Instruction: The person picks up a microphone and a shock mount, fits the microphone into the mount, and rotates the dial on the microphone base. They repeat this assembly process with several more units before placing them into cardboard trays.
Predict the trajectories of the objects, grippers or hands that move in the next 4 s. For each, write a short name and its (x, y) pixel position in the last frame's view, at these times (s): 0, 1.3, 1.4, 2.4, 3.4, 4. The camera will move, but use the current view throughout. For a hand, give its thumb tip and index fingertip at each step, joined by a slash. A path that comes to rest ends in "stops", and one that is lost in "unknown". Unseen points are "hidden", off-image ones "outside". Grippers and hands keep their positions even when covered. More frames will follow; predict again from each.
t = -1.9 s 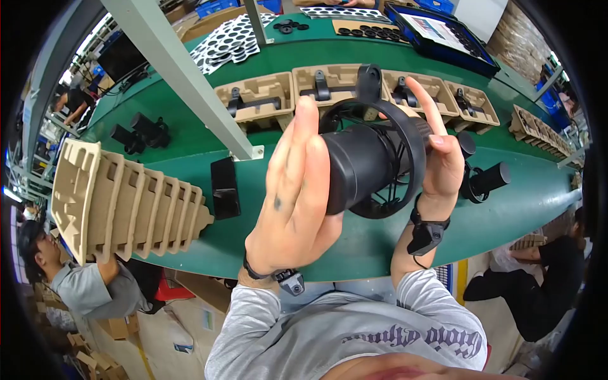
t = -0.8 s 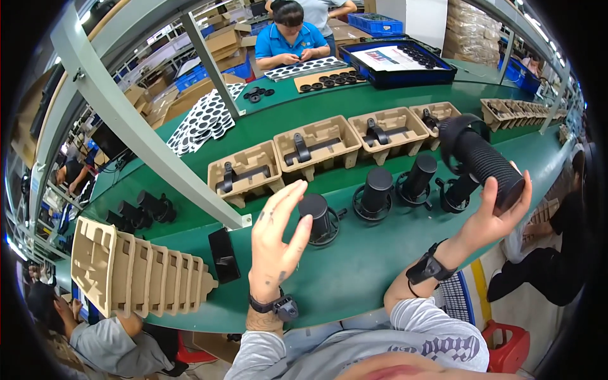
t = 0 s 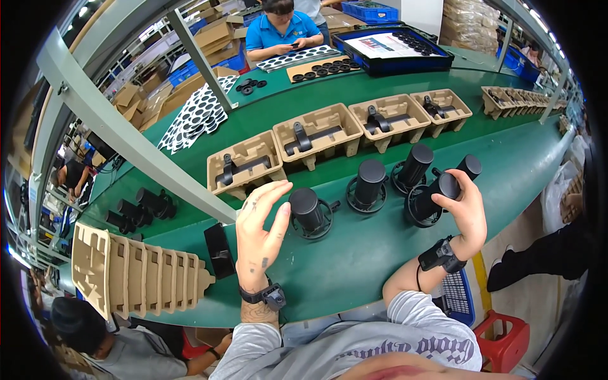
black microphone with shock mount: (432, 199) (443, 208) (442, 208) (424, 220) stops
left hand: (285, 206)/(288, 187) (289, 208)/(293, 193) (289, 208)/(293, 193) (252, 217)/(256, 203) (249, 225)/(249, 206) (233, 236)/(236, 216)
right hand: (438, 198)/(448, 176) (449, 202)/(460, 184) (449, 202)/(460, 184) (442, 195)/(454, 187) (266, 213)/(267, 187) (236, 231)/(218, 211)

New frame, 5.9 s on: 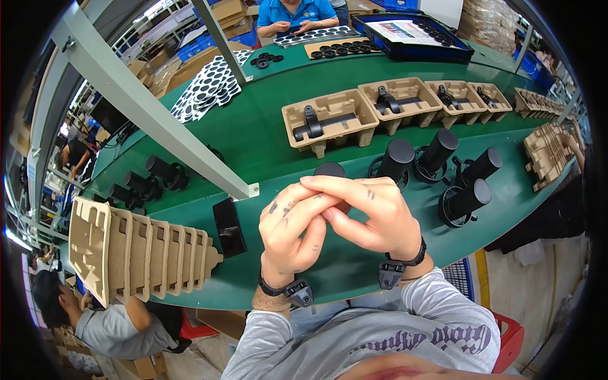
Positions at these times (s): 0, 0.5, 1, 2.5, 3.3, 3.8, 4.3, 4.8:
black microphone with shock mount: (205, 159) (205, 159) (205, 159) (205, 159) (202, 153) (220, 144) (223, 171) (232, 212)
left hand: (325, 209)/(328, 193) (313, 212)/(317, 196) (303, 214)/(308, 197) (273, 219)/(277, 203) (227, 154)/(186, 158) (239, 158)/(209, 144) (238, 190)/(220, 167) (252, 257)/(192, 223)
right hand: (331, 210)/(311, 179) (321, 212)/(300, 182) (313, 214)/(291, 184) (281, 221)/(258, 191) (296, 202)/(279, 174) (298, 178)/(290, 147) (276, 214)/(287, 146) (305, 192)/(280, 137)

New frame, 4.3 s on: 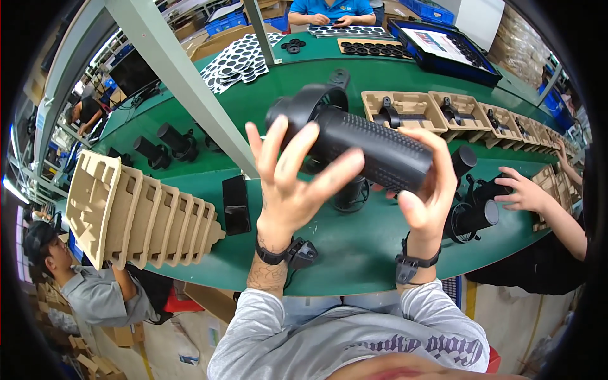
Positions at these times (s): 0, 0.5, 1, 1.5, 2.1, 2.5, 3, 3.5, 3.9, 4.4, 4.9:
black microphone with shock mount: (347, 138) (357, 185) (361, 190) (360, 186) (342, 202) (323, 159) (334, 172) (356, 180) (357, 208) (335, 200) (322, 211)
left hand: (327, 163)/(339, 132) (358, 239)/(307, 190) (348, 239)/(364, 250) (340, 253)/(358, 262) (341, 268)/(364, 277) (302, 199)/(282, 152) (319, 206)/(298, 176) (322, 237)/(312, 184) (248, 137)/(237, 127) (231, 139)/(241, 139) (231, 138)/(235, 140)
right hand: (398, 196)/(407, 131) (415, 179)/(391, 120) (402, 173)/(374, 114) (392, 164)/(370, 107) (354, 160)/(343, 114) (398, 148)/(381, 98) (385, 114)/(373, 120) (407, 132)/(380, 123) (358, 200)/(370, 173) (334, 200)/(337, 169) (311, 187)/(324, 157)

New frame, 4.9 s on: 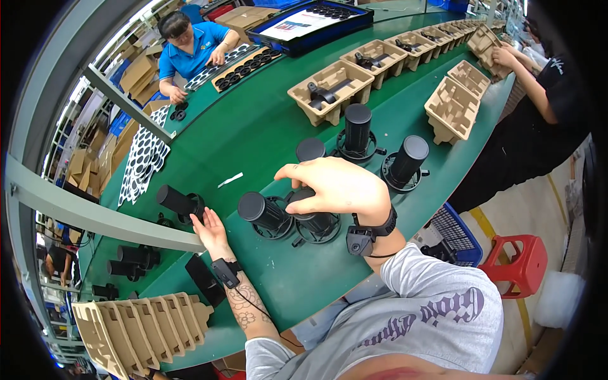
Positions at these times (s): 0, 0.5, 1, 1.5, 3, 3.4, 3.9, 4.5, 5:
black microphone with shock mount: (181, 203) (203, 189) (272, 203) (268, 222) (274, 233) (283, 239) (276, 243) (259, 258) (251, 266)
left hand: (193, 213)/(197, 213) (204, 217)/(187, 219) (270, 269)/(202, 252) (287, 272)/(247, 270) (283, 296)/(286, 304) (290, 304)/(295, 312) (287, 307)/(289, 311) (175, 270)/(180, 259) (188, 225)/(203, 212)
right hand: (292, 210)/(285, 176) (269, 200)/(261, 134) (303, 132)/(277, 133) (286, 147)/(256, 151) (264, 161)/(249, 170) (281, 168)/(254, 171) (258, 180)/(235, 187) (230, 296)/(222, 293) (234, 298)/(225, 298)

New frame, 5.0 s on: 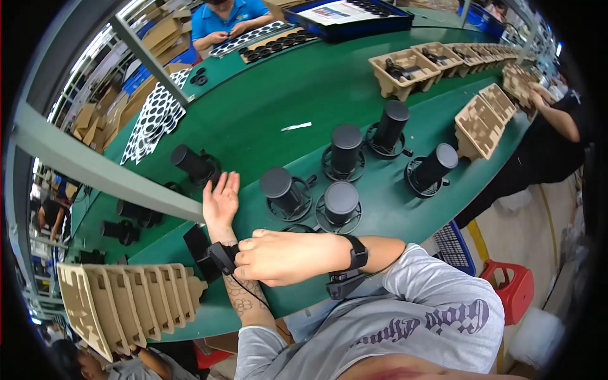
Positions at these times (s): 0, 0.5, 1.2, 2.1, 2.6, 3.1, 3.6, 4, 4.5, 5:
black microphone with shock mount: (196, 164) (196, 164) (220, 149) (294, 211) (310, 213) (315, 211) (319, 228) (323, 234) (320, 229) (413, 170)
left hand: (208, 179)/(227, 168) (206, 175)/(218, 173) (231, 195)/(209, 191) (311, 265)/(235, 248) (311, 270)/(304, 271) (329, 287)/(344, 292) (345, 299)/(354, 299) (354, 309)/(358, 300) (347, 293)/(359, 288) (205, 221)/(210, 215)
right hand: (264, 272)/(253, 270) (269, 271)/(257, 267) (331, 231)/(320, 196) (344, 118)/(310, 126) (337, 117)/(303, 124) (341, 125)/(304, 125) (355, 148)/(317, 145) (357, 145)/(336, 149) (354, 133)/(335, 143) (509, 208)/(497, 193)

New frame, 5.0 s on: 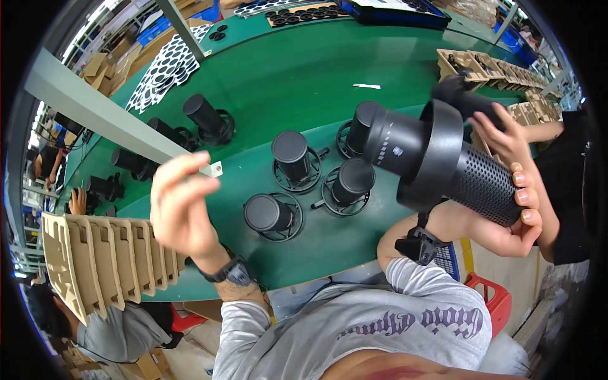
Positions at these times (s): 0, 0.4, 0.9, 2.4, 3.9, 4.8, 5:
black microphone with shock mount: (442, 163) (441, 140) (409, 131) hidden hidden hidden hidden
black microphone with shock mount: (209, 119) (209, 119) (209, 119) (285, 186) (294, 199) (284, 213) (285, 219)
left hand: (205, 181)/(211, 174) (215, 134)/(224, 125) (219, 134)/(232, 135) (294, 249)/(214, 217) (301, 262)/(313, 283) (299, 292)/(322, 293) (296, 294)/(328, 293)
right hand: (526, 228)/(520, 209) (487, 107)/(477, 110) (427, 87)/(428, 90) (360, 101)/(314, 89) (331, 99)/(290, 103) (313, 120)/(284, 129) (302, 119)/(290, 136)

